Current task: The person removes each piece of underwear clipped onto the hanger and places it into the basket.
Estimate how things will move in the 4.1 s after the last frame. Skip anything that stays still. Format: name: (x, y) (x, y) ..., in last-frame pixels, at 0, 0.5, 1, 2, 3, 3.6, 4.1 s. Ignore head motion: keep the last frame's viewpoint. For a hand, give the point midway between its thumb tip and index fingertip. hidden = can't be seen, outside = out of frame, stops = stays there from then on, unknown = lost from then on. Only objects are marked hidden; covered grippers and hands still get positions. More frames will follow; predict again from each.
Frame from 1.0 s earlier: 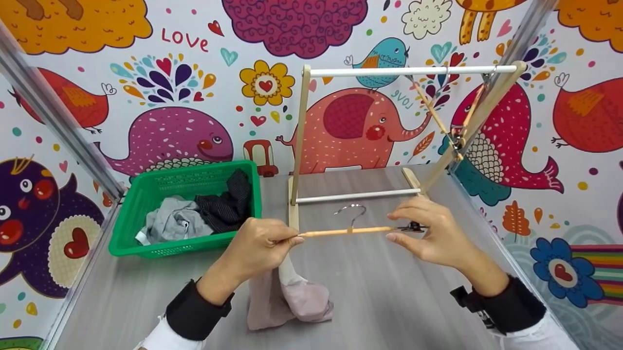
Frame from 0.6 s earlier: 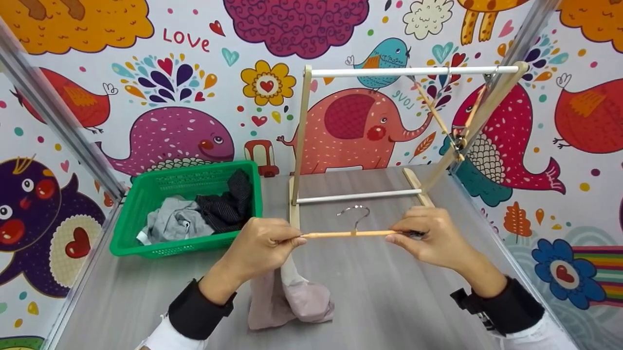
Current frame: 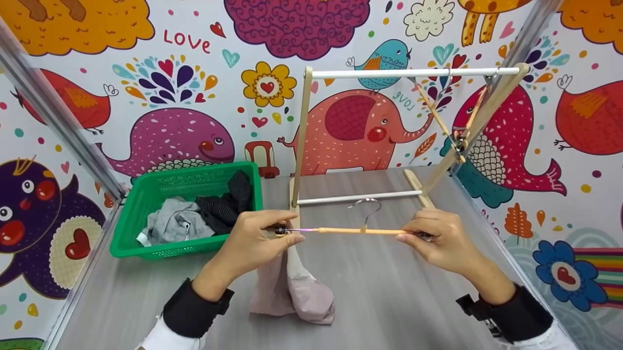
wooden clip hanger: (362, 231) (368, 233) (370, 234) (374, 229) (384, 201) (387, 188) (387, 176)
left hand: (301, 234) (301, 240) (300, 238) (296, 238) (302, 269) (298, 287) (295, 292)
right hand: (398, 242) (405, 246) (406, 247) (413, 244) (422, 227) (425, 217) (424, 204)

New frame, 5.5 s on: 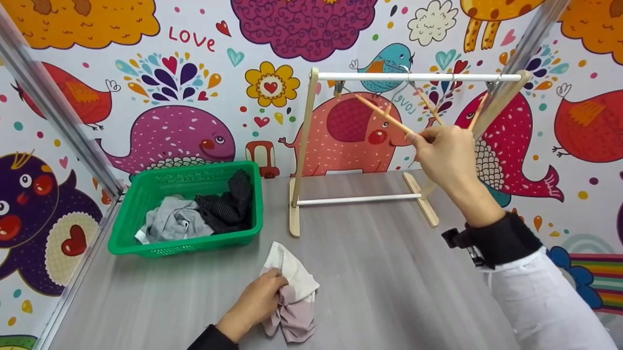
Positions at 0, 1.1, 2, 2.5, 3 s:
wooden clip hanger: (386, 115) (371, 118) (374, 114) stops
pink and white underwear: (292, 293) (296, 266) (286, 244) (265, 213) (236, 192)
left hand: (282, 296) (281, 271) (267, 252) (244, 220) (215, 196)
right hand: (409, 141) (392, 143) (388, 157) (385, 167) (388, 182)

